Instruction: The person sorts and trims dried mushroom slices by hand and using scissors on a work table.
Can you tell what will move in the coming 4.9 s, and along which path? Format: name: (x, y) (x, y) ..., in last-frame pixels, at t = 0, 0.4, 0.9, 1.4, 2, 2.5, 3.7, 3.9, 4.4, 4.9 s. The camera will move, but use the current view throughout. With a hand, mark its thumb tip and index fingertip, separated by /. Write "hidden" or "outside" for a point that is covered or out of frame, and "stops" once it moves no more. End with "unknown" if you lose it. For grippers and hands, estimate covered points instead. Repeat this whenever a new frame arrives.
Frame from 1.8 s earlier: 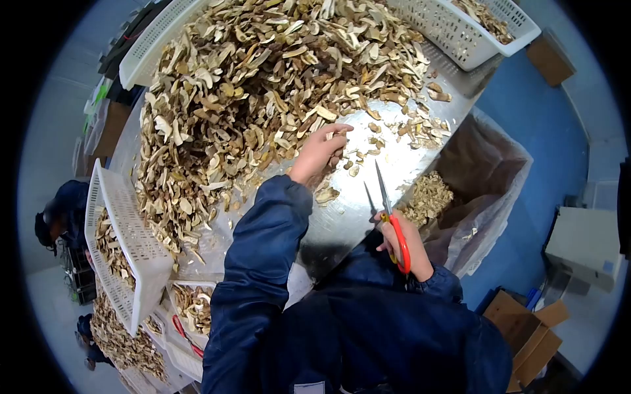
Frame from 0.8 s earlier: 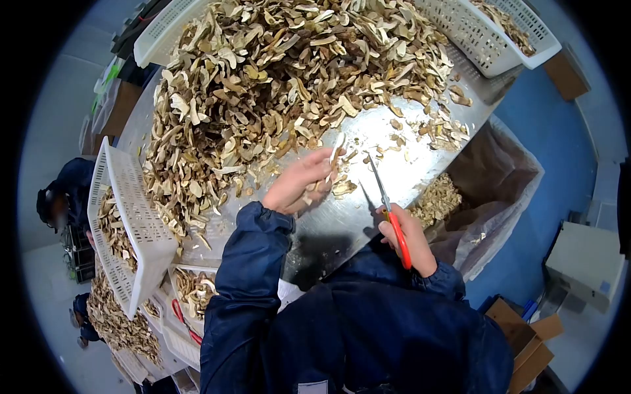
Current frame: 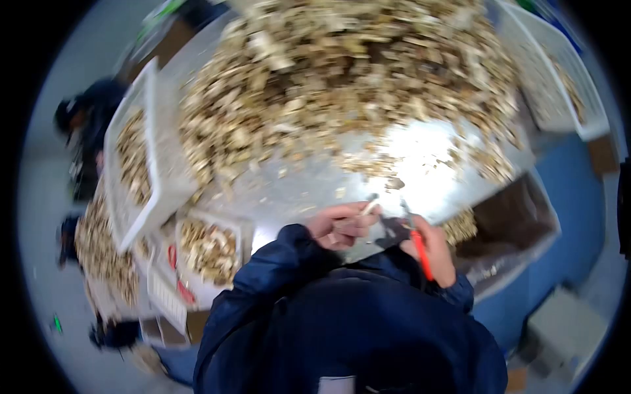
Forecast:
scissors with red and yellow handles: (414, 232) (396, 213) (382, 233) (353, 235) (396, 215) (373, 229) (358, 228) stops
long pale mushroom slice: (370, 207) (218, 230) hidden hidden hidden hidden hidden hidden hidden hidden
left hand: (359, 212)/(377, 212) (223, 239)/(224, 229) (235, 201)/(236, 187) (370, 151)/(374, 142) (342, 168)/(353, 165) (318, 188)/(319, 189) (316, 170)/(332, 161) (308, 177)/(321, 167) (303, 175)/(319, 169) (296, 173)/(314, 159)
right hand: (399, 245)/(407, 224) (378, 229)/(375, 212) (370, 244)/(385, 229) (362, 249)/(365, 224) (377, 241)/(397, 199) (368, 238)/(380, 219) (404, 117)/(410, 105) (372, 139)/(376, 128) (347, 146)/(356, 133) (334, 163)/(336, 151)

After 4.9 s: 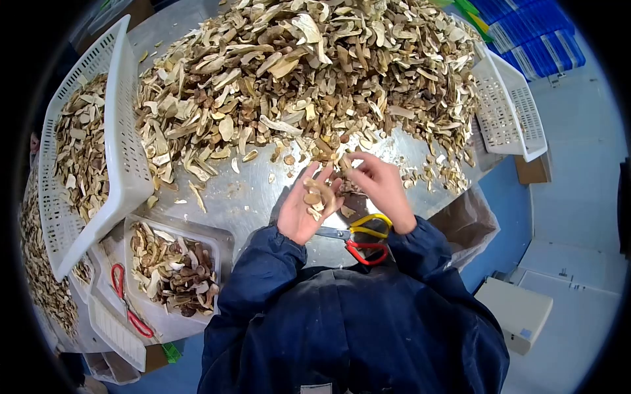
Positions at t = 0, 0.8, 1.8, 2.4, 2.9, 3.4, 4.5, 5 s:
handful of dried mushroom slices: (317, 197) (305, 205) (306, 202) (303, 198) (305, 199) (305, 197) (323, 219) (326, 219)
left hand: (302, 180)/(318, 166) (300, 183)/(309, 173) (295, 181)/(301, 172) (288, 177)/(297, 167) (292, 180)/(302, 168) (286, 178)/(302, 164) (326, 205)/(339, 196) (335, 214)/(345, 203)
right hand: (353, 172)/(351, 160) (350, 169)/(353, 166) (331, 151)/(330, 157) (329, 165)/(330, 165) (336, 153)/(341, 154) (340, 138)/(345, 134) (339, 208)/(337, 210) (344, 207)/(344, 206)

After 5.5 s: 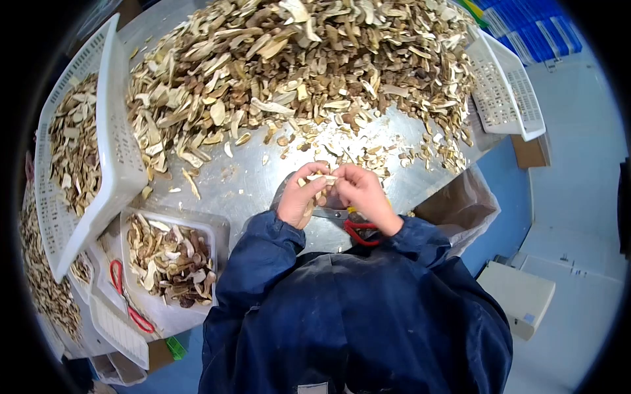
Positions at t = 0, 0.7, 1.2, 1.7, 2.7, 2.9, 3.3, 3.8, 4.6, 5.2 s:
handful of dried mushroom slices: (318, 187) (309, 195) (304, 198) (303, 200) (317, 201) (312, 190) (333, 199) (336, 188) (344, 194) (333, 192)
small bunch of pale mushroom pieces: hidden hidden hidden hidden (348, 161) (345, 170) (351, 173) (355, 177) (365, 181) (370, 183)
left hand: (322, 177)/(324, 170) (303, 177)/(303, 174) (296, 182)/(296, 179) (294, 181)/(298, 179) (324, 181)/(326, 180) (330, 184)/(333, 178) (349, 191)/(350, 188) (345, 183)/(343, 179) (349, 190)/(347, 186) (344, 186)/(340, 184)
right hand: (337, 182)/(333, 183) (378, 151)/(378, 147) (358, 146)/(359, 142) (352, 153)/(354, 147) (354, 148)/(340, 140) (351, 156)/(339, 146) (355, 166)/(345, 153) (357, 173)/(348, 154) (359, 179)/(360, 184) (365, 178)/(362, 182)

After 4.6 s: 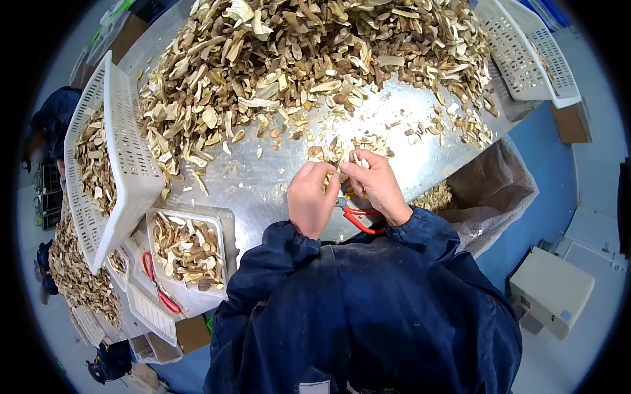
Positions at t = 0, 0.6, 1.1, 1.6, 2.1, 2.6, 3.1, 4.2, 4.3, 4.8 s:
handful of dried mushroom slices: (327, 181) (317, 179) (326, 184) (334, 188) (339, 195) (313, 214) (309, 208) (310, 189) (307, 200) (301, 192)
small bunch of pale mushroom pieces: (352, 165) (359, 167) (355, 168) (362, 170) (408, 171) hidden hidden hidden hidden hidden
left hand: (333, 176)/(330, 172) (328, 172)/(325, 170) (340, 180)/(335, 178) (343, 186)/(339, 182) (352, 195)/(352, 194) (333, 197)/(336, 200) (320, 194)/(324, 197) (297, 165)/(318, 161) (289, 167)/(313, 162) (286, 170)/(295, 160)
right hand: (344, 164)/(347, 168) (351, 162)/(350, 166) (348, 173)/(347, 177) (354, 173)/(351, 169) (404, 154)/(401, 151) (360, 105)/(363, 100) (346, 94)/(347, 98) (308, 159)/(301, 163) (292, 197)/(283, 189) (397, 100)/(406, 105)

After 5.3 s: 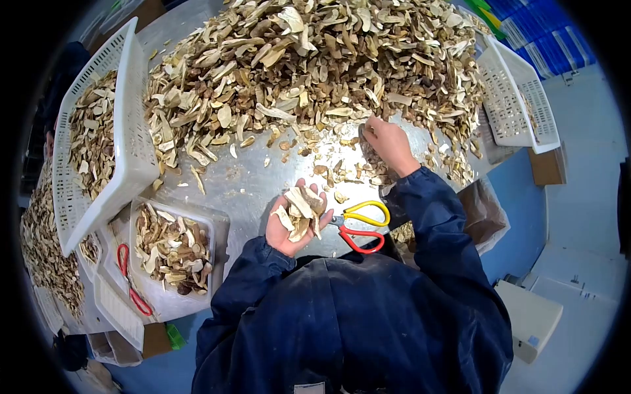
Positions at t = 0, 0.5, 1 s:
handful of dried mushroom slices: (301, 212) (302, 213) (162, 270)
left hand: (288, 191)/(296, 181) (292, 191)/(302, 182) (138, 262)/(139, 251)
right hand: (368, 132)/(370, 127) (374, 148)/(374, 140) (376, 145)/(375, 147)

